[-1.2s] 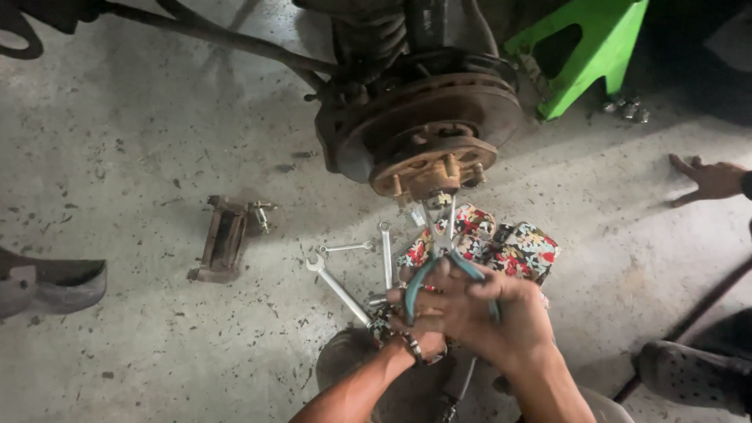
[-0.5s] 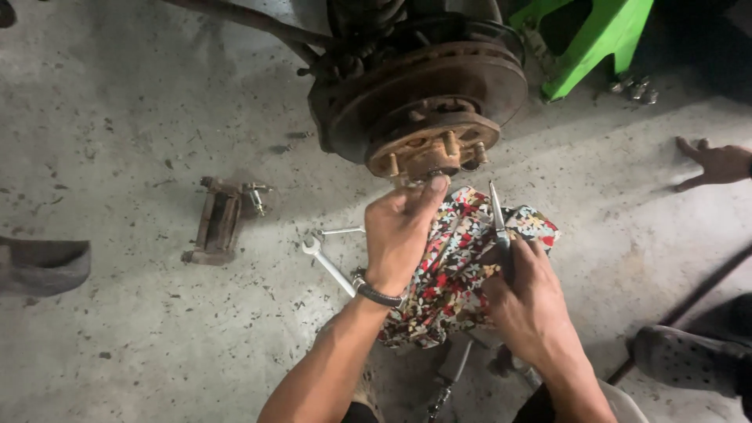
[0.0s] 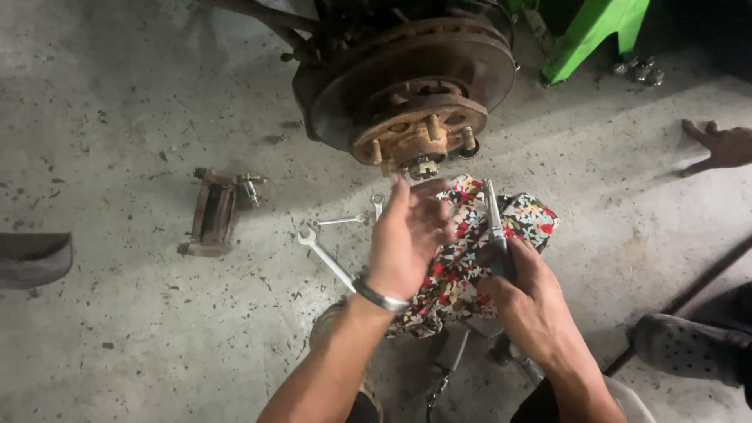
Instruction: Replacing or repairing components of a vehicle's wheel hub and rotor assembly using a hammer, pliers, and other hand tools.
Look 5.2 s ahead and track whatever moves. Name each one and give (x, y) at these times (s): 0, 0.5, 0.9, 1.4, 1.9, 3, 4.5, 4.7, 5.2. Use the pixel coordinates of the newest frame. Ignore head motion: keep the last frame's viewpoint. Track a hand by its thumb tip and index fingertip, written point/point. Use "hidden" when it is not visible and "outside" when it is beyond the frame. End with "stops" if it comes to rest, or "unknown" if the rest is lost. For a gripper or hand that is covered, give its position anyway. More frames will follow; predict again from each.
teal-handled needle-nose pliers: (498, 239) (504, 242) (503, 247) (499, 250) (497, 253) (496, 249) (497, 247) (496, 248) (447, 244)
metal castle nut: (424, 169) (427, 166) (413, 167) (413, 165) (423, 162) (415, 162) (416, 162) (419, 161) (412, 160)
left hand: (410, 180)/(444, 190) (413, 172)/(438, 186) (390, 179)/(422, 189) (390, 171)/(414, 181) (402, 174)/(433, 175) (389, 168)/(424, 174) (387, 172)/(424, 176) (387, 173)/(425, 179) (382, 172)/(421, 173)
right hand: (485, 281)/(485, 254) (494, 289)/(494, 264) (493, 292)/(493, 270) (491, 292)/(491, 271) (490, 296)/(495, 277) (492, 295)/(490, 270) (491, 291)/(493, 267) (490, 290)/(491, 269) (465, 297)/(438, 270)

